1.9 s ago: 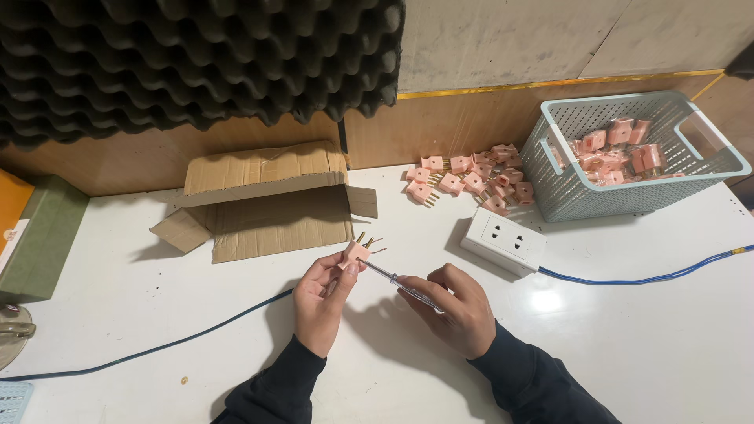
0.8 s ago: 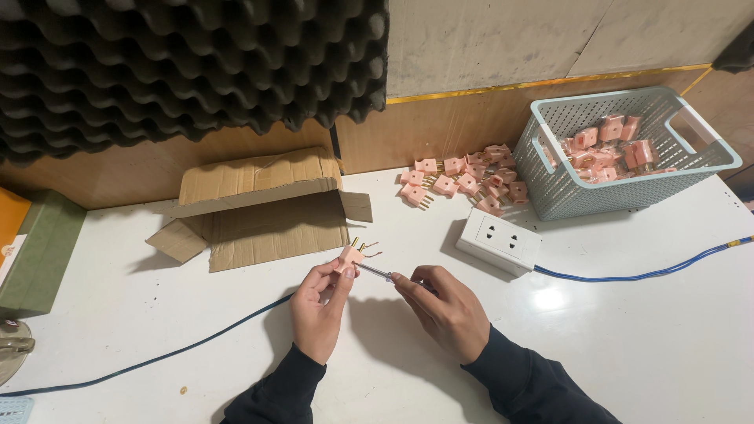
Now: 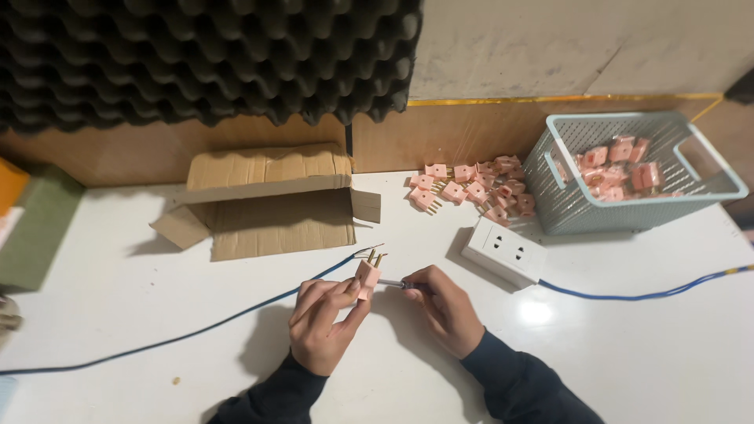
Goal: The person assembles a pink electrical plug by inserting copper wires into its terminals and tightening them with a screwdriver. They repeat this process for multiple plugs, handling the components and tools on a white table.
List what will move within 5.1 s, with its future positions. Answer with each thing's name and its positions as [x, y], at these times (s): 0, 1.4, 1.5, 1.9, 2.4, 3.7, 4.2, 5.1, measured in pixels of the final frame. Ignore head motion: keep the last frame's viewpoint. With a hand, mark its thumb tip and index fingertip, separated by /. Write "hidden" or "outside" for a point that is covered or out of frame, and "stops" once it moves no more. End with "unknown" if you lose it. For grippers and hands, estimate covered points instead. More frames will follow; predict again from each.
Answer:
pink electrical plug: [368, 276] [384, 308] [394, 305] [392, 304] [390, 301] [349, 259] [380, 273] [387, 264]
clear-handled screwdriver: [403, 284] [415, 298] [416, 299] [415, 297] [417, 298] [422, 262] [423, 255] [411, 266]
left hand: [362, 287]/[356, 294] [367, 315]/[367, 321] [367, 317]/[366, 321] [366, 314]/[365, 317] [366, 311]/[363, 317] [348, 277]/[336, 273] [372, 287]/[369, 281] [372, 284]/[352, 247]
right hand: [410, 289]/[409, 289] [425, 292]/[412, 299] [408, 312]/[416, 283] [408, 313]/[418, 288] [412, 307]/[419, 299] [435, 276]/[421, 260] [433, 265]/[425, 247] [388, 275]/[395, 250]

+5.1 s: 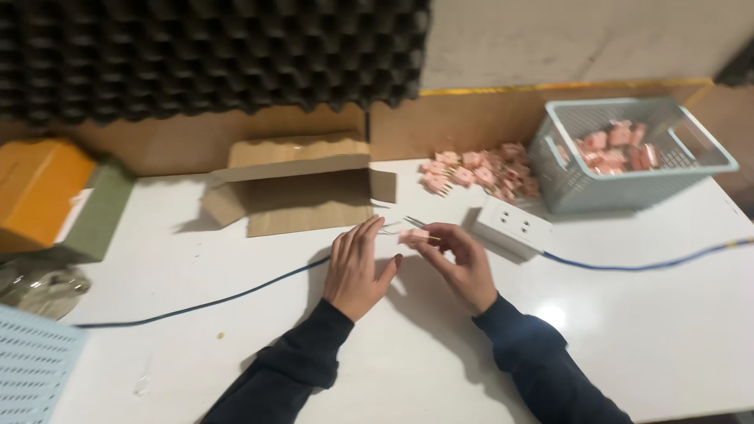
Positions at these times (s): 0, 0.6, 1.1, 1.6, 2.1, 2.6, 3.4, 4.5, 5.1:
pink electrical plug: [415, 238] [280, 188] hidden hidden hidden hidden hidden hidden hidden
clear-handled screwdriver: [419, 224] [419, 224] [419, 224] [419, 224] [419, 224] [419, 224] [460, 236] [499, 251] [479, 266]
pink electrical plug: [435, 183] [435, 183] [435, 183] [435, 183] [435, 183] [448, 185] [422, 249] [437, 282] [440, 287]
left hand: [399, 257]/[382, 222] [373, 270]/[359, 230] [383, 274]/[360, 228] [346, 270]/[322, 234] [368, 259]/[348, 227] [381, 253]/[367, 222] [429, 263]/[427, 236] [445, 297]/[441, 259] [448, 300]/[442, 277]
right hand: [416, 248]/[421, 226] [269, 193]/[284, 184] [270, 170]/[292, 147] [273, 170]/[286, 169] [290, 221]/[290, 196] [440, 190]/[457, 173] [470, 252]/[470, 225] [506, 254]/[507, 235] [473, 275]/[479, 255]

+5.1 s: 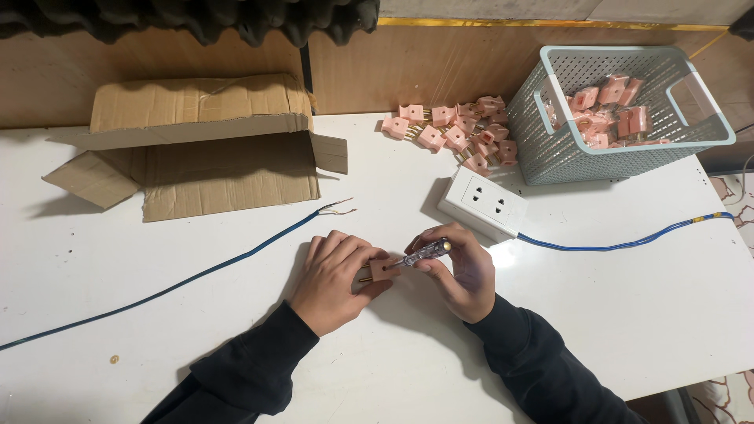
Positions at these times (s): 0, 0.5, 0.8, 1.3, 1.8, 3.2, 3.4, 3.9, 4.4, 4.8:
clear-handled screwdriver: [422, 253] [417, 250] [405, 249] [404, 260] [406, 263] [412, 260] [413, 259] [418, 257] stops
right hand: [417, 261]/[424, 238] [413, 256]/[423, 229] [403, 252]/[407, 227] [395, 264]/[394, 247] [407, 263]/[400, 247] [428, 262]/[422, 239] [427, 260]/[423, 239] [428, 259]/[427, 231] [430, 255]/[434, 223] [425, 258]/[437, 222]

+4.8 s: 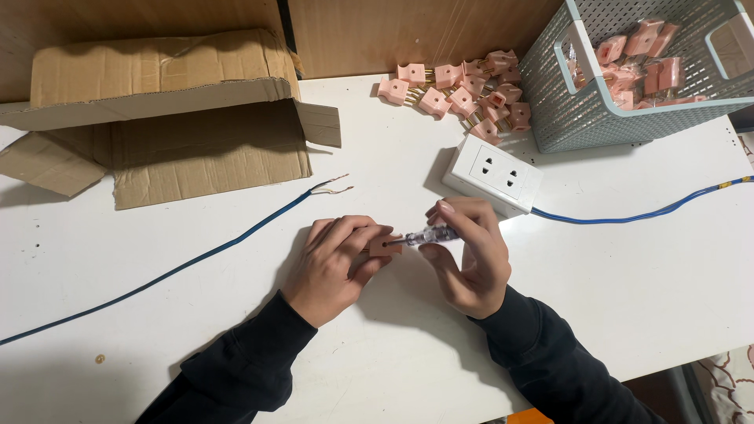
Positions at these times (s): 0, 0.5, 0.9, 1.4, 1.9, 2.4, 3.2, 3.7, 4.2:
clear-handled screwdriver: [426, 237] [459, 206] [438, 196] [404, 237] [389, 220] [420, 213] [409, 240] [406, 233] [431, 212]
pink electrical plug: [384, 246] [373, 236] [369, 239] [337, 220] [322, 213] [375, 230] [386, 233] [388, 240] [389, 240]
left hand: [382, 259]/[383, 234] [380, 242]/[379, 222] [355, 223]/[367, 219] [311, 205]/[333, 197] [297, 204]/[322, 187] [369, 248]/[350, 198] [386, 272]/[376, 215] [388, 269]/[383, 217] [386, 266]/[383, 220]
right hand: [430, 241]/[444, 202] [465, 205]/[489, 177] [445, 191]/[461, 168] [421, 229]/[418, 220] [397, 222]/[399, 212] [404, 230]/[400, 211] [382, 266]/[392, 217] [383, 258]/[392, 224] [414, 215]/[411, 230]

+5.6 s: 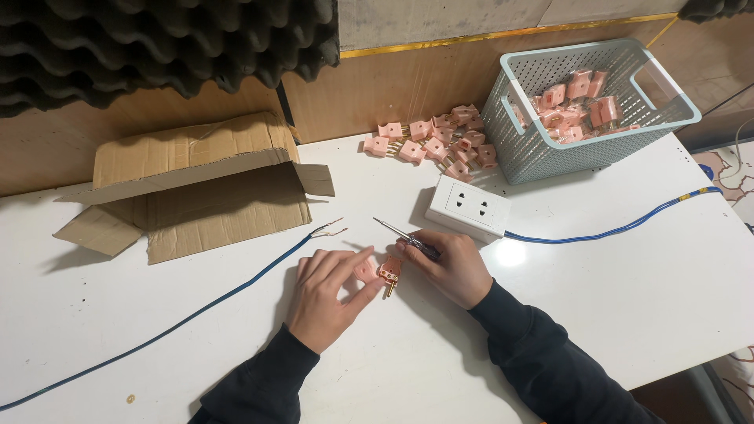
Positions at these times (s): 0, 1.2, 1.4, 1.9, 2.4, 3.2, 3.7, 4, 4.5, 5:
clear-handled screwdriver: [409, 239] [398, 252] [395, 259] [433, 218] [444, 215] [438, 217] [428, 207] [446, 226] [424, 252] [419, 257]
pink electrical plug: [390, 270] [388, 272] [386, 275] [395, 282] [395, 282] [395, 282] [392, 283] stops
pink plug cover: [365, 271] [344, 259] [334, 246] [371, 224] [400, 236] stops
small metal screw: [354, 252] [354, 252] [354, 252] [354, 252] [354, 252] [373, 240] stops
left hand: [382, 284]/[373, 252] [364, 273]/[345, 245] [352, 258]/[332, 231] [383, 243]/[365, 207] [378, 264]/[375, 244] [378, 244]/[374, 236] [404, 289]/[391, 275] [404, 295]/[390, 279] stops
right hand: [404, 247]/[402, 249] [396, 256]/[398, 255] [395, 265]/[396, 262] [425, 223]/[420, 225] [434, 218]/[425, 219] [424, 218]/[417, 211] [432, 222]/[445, 213] [447, 222]/[440, 207] [421, 262]/[428, 231] [416, 269]/[424, 240]

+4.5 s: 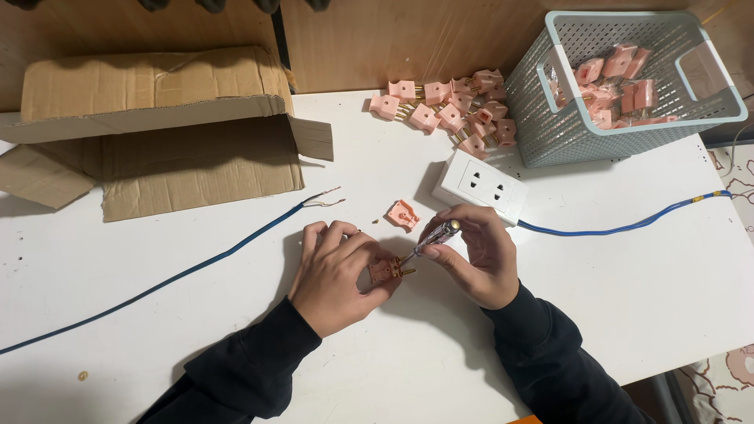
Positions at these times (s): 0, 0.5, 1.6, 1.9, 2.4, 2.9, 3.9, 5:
clear-handled screwdriver: [432, 239] [427, 245] [422, 256] [424, 254] [426, 256] [448, 242] [433, 246] [434, 255]
right hand: [428, 249]/[440, 216] [422, 257]/[436, 226] [423, 261]/[424, 230] [425, 259]/[424, 232] [427, 261]/[427, 228] [460, 239]/[463, 208] [422, 252]/[437, 227] [430, 256]/[428, 223]

